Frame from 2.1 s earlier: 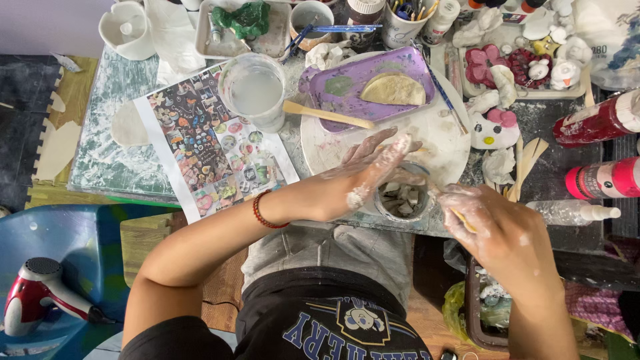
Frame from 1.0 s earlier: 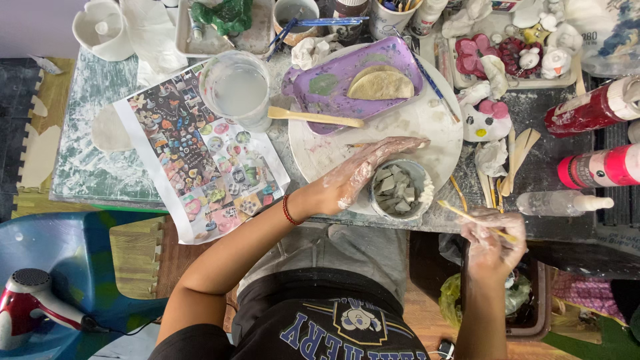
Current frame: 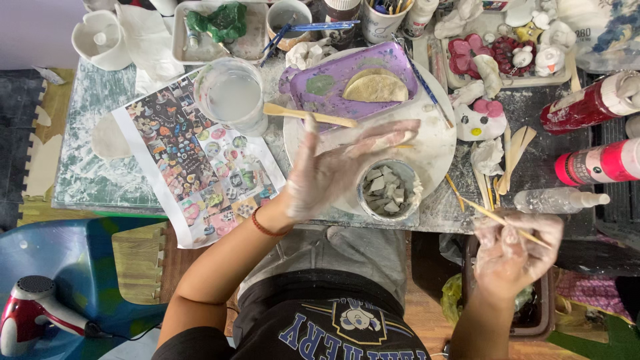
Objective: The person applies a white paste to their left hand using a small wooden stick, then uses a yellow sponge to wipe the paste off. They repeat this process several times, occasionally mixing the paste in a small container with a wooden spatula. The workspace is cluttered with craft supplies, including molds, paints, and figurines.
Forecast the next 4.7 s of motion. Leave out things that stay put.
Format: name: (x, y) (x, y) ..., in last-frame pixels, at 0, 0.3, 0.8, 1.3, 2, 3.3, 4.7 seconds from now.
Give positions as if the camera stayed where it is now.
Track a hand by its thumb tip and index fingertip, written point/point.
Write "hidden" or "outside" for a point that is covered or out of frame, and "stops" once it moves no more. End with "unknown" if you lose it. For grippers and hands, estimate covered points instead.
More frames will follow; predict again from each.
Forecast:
thin wooden sculpting stick: (505, 223) (478, 211) (464, 208) (424, 215) (437, 208) (441, 205) (439, 172)
left hand: (308, 128)/(399, 139) (311, 138)/(411, 165) (312, 176)/(417, 180) (316, 169)/(416, 151) (332, 220)/(420, 169) (290, 141)/(382, 116) (311, 147)/(404, 154)
right hand: (510, 234)/(516, 230) (483, 221)/(501, 219) (466, 218)/(485, 217) (423, 217)/(443, 214) (435, 208)/(449, 208) (449, 212)/(452, 204) (451, 179)/(464, 180)

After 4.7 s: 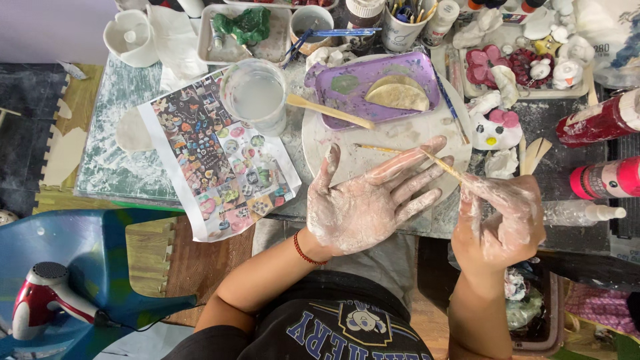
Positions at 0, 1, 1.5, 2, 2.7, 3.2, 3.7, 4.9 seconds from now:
thin wooden sculpting stick: (456, 174) (462, 178) (431, 190) (430, 207) (437, 227) (474, 229) (454, 194) (409, 198)
left hand: (330, 143)/(422, 154) (333, 149)/(429, 162) (337, 145)/(437, 155) (333, 143)/(431, 150) (315, 141)/(401, 124) (327, 136)/(410, 132) (344, 159)/(422, 178) (331, 149)/(426, 161)
right hand: (468, 181)/(481, 182) (481, 186)/(491, 183) (444, 194)/(456, 190) (445, 211)/(454, 203) (444, 234)/(448, 232) (483, 235)/(488, 233) (474, 208)/(486, 198) (424, 202)/(427, 197)

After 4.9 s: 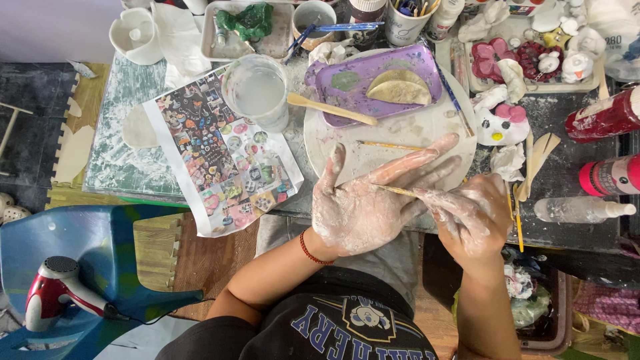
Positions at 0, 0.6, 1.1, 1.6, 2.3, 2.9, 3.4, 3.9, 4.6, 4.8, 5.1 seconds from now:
thin wooden sculpting stick: (412, 194) (432, 185) (471, 209) (455, 231) (406, 247) (411, 257) (420, 271) (508, 223) (500, 222) (507, 234) (424, 229)
left hand: (332, 144)/(428, 156) (312, 171)/(416, 145) (337, 196)/(395, 131) (386, 204)/(424, 147) (359, 297)/(362, 131) (372, 284)/(369, 125) (385, 266)/(371, 117) (414, 243)/(389, 121) (415, 239)/(420, 137) (400, 241)/(410, 133) (367, 200)/(384, 116)
right hand: (427, 198)/(430, 193) (441, 192)/(448, 184) (480, 223)/(486, 214) (465, 241)/(468, 238) (415, 253)/(416, 246) (423, 263)/(421, 256) (432, 273)/(431, 265) (506, 233)/(509, 231) (507, 234)/(511, 229) (511, 244)/(518, 238) (432, 239)/(435, 228)

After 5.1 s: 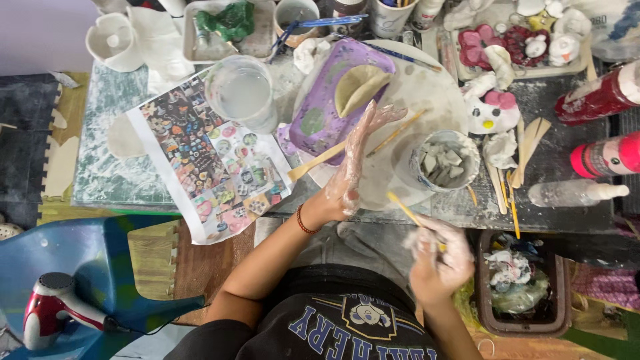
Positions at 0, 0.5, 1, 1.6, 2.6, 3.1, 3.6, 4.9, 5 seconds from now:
thin wooden sculpting stick: (415, 220) (401, 211) (417, 201) (431, 200) (469, 214) (481, 226) (464, 229) (425, 259) (431, 268)
left hand: (352, 197)/(366, 109) (373, 177)/(351, 109) (392, 168)/(355, 109) (398, 175)/(351, 103) (398, 193)/(395, 125) (408, 202)/(401, 128) (397, 244)/(396, 142) (380, 266)/(414, 152) (379, 266)/(413, 149)
right hand: (423, 230)/(426, 219) (411, 224)/(408, 210) (433, 209)/(422, 198) (449, 207)/(434, 201) (473, 229)/(477, 220) (490, 239)/(493, 230) (476, 237)/(474, 232) (425, 260)/(436, 257) (431, 267)/(442, 265)

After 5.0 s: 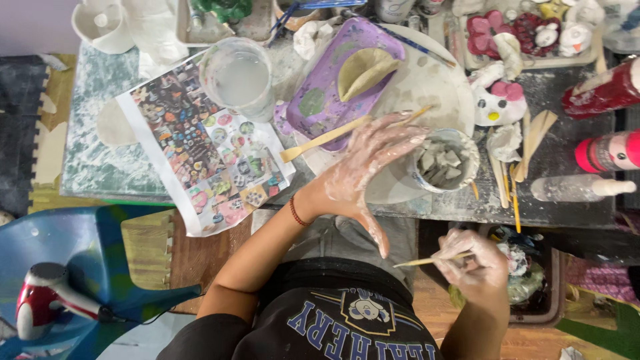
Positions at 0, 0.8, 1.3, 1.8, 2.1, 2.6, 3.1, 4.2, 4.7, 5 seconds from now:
thin wooden sculpting stick: (432, 260) (497, 198) (509, 185) (455, 112) stops
yellow half-round sponge: (366, 73) (366, 73) (366, 73) (381, 57) (408, 87) (473, 130) (463, 162) (471, 160) (467, 168) (471, 168)
left hand: (380, 260)/(419, 139) (391, 189)/(397, 176) (362, 128)/(345, 83) (360, 73)/(355, 48) (404, 90)/(400, 36) (441, 123)/(439, 51) (450, 181)/(484, 131) (448, 181)/(448, 161) (445, 183)/(453, 168) (446, 184)/(451, 173)
right hand: (432, 259)/(444, 257) (499, 201)/(506, 205) (503, 192)/(513, 185) (465, 119)/(467, 103) (456, 128)/(490, 72) (459, 157)/(495, 107) (489, 182)/(482, 162) (473, 149)/(495, 143) (472, 160)/(486, 147) (478, 158)/(496, 144)

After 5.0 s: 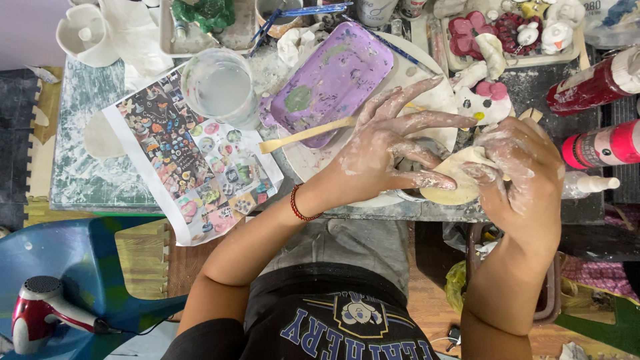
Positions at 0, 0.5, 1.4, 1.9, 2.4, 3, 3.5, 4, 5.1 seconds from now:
yellow half-round sponge: (458, 176) (459, 165) (479, 157) (492, 154) (532, 130) (510, 146) (459, 155) (453, 149) (463, 136)
left hand: (435, 191)/(440, 180) (432, 191)/(424, 178) (427, 189)/(429, 178) (421, 186)/(431, 175) (406, 169)/(424, 157) (407, 135)/(432, 124) (439, 191)/(447, 149) (445, 184)/(468, 151) (442, 170)/(453, 125)
right hand: (467, 165)/(484, 150) (468, 154)/(483, 144) (491, 137)/(503, 137) (522, 142)/(523, 131) (578, 122)/(567, 118) (560, 123)/(534, 139) (468, 143)/(488, 149) (464, 144)/(478, 141) (475, 123)/(486, 121)

